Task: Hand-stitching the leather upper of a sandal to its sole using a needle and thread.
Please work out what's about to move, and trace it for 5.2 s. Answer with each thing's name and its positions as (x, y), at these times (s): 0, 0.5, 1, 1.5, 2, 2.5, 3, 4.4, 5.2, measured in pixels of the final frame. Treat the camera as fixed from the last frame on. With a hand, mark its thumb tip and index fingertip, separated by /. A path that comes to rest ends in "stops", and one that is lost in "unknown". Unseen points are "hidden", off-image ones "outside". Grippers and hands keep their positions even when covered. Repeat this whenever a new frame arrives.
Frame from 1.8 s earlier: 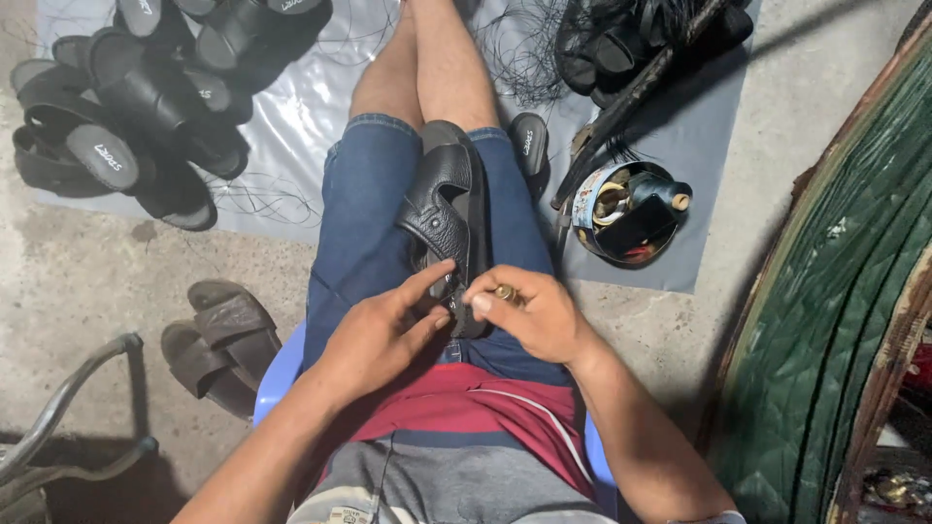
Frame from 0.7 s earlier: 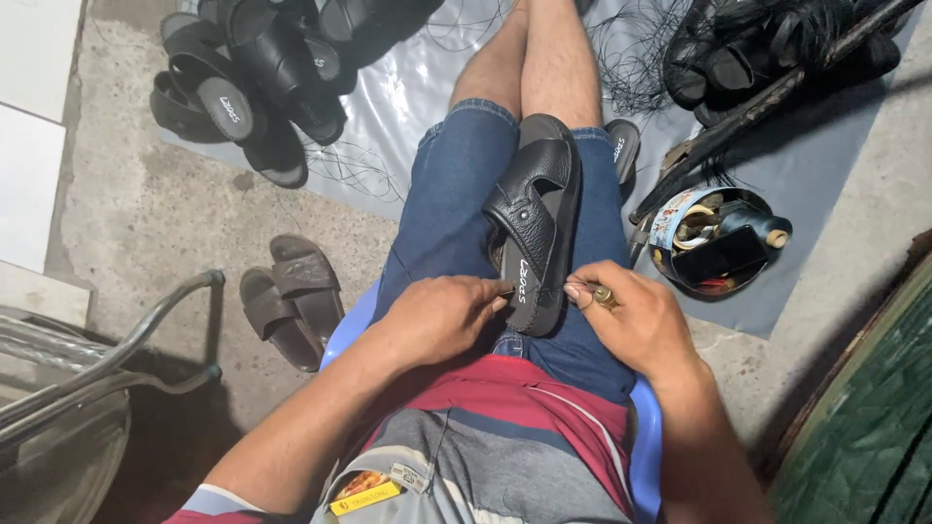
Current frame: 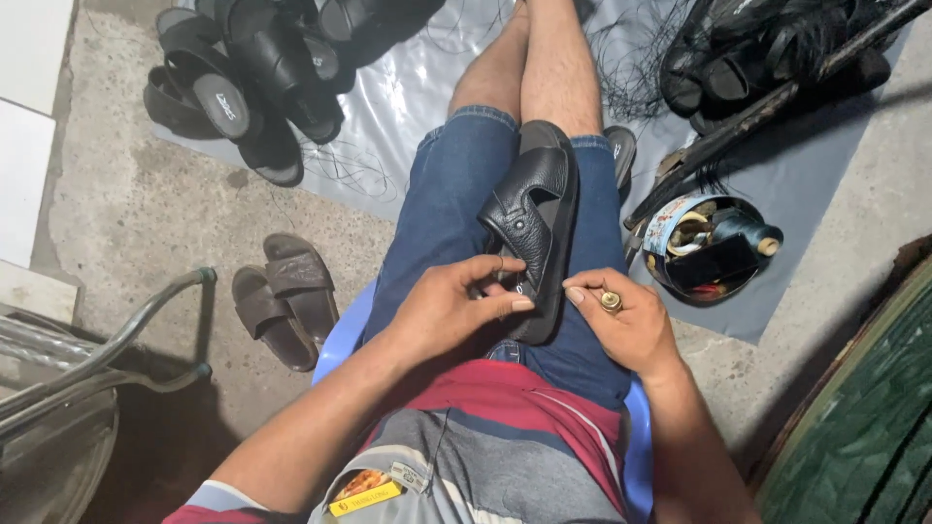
brass-handled stitching awl: (607, 300) (600, 295) (560, 313) (610, 302) (588, 297) (589, 296) (591, 297) (584, 300) (579, 298)
left hand: (526, 310)/(520, 265) (517, 295)/(524, 280) (524, 322)/(531, 297) (274, 220)/(279, 206) (529, 310)/(520, 265) (534, 305)/(533, 261) (546, 309)/(554, 260) (537, 312)/(538, 262) (498, 304)/(504, 305)
right hand: (573, 290)/(567, 282) (568, 283)/(562, 279) (527, 311)/(524, 314) (598, 307)/(570, 279) (576, 298)/(549, 286) (583, 299)/(555, 287) (581, 305)/(560, 287) (561, 292)/(550, 283) (562, 302)/(550, 288)

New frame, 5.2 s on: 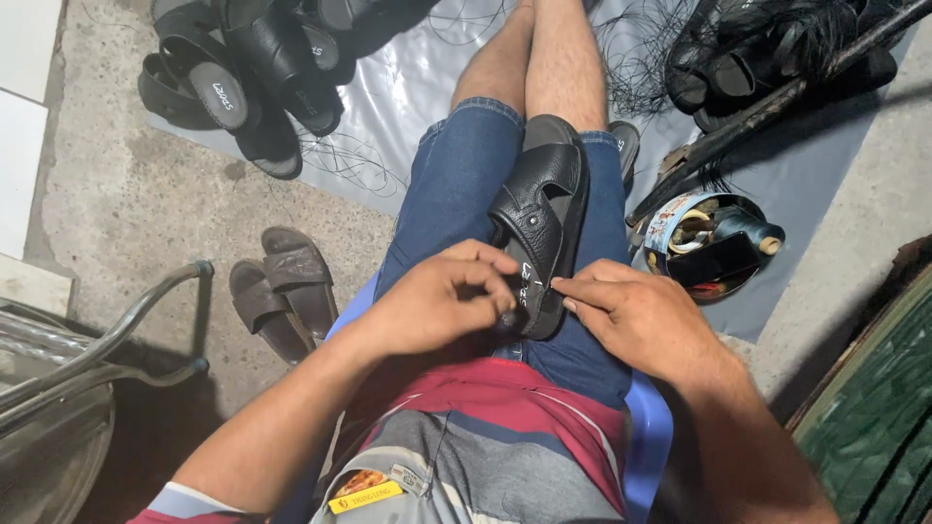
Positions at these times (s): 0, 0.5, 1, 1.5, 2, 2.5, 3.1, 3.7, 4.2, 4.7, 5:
black leather sandal: (542, 223) (544, 222) (543, 224) (539, 226) (539, 223) (537, 223) (537, 225) (538, 225) (537, 236) (499, 224) (516, 232)
brass-handled stitching awl: (585, 298) (588, 295) (659, 306) (633, 293) (590, 302) (831, 284) (608, 284) (598, 294) (597, 328) (548, 321) (567, 337)
thin black stitching thread: hidden hidden (573, 288) (569, 288) (524, 292) (551, 289) (560, 281) (552, 274) hidden hidden hidden
left hand: (505, 303)/(510, 304) (525, 295)/(523, 267) (537, 283)/(560, 262) (527, 288)/(550, 264) (503, 324)/(520, 263) (504, 289)/(513, 282) (507, 318)/(512, 320) (518, 296)/(528, 279) (521, 320)/(510, 275) (459, 277)/(455, 290) (485, 299)/(489, 298)
right hand: (569, 302)/(556, 287) (568, 299)/(554, 284) (665, 321)/(618, 284) (600, 282)/(599, 284) (556, 303)/(545, 300) (890, 232)/(891, 245) (575, 279)/(572, 269) (568, 271)/(564, 266) (563, 313)/(568, 291) (504, 319)/(532, 260) (528, 329)/(553, 265)

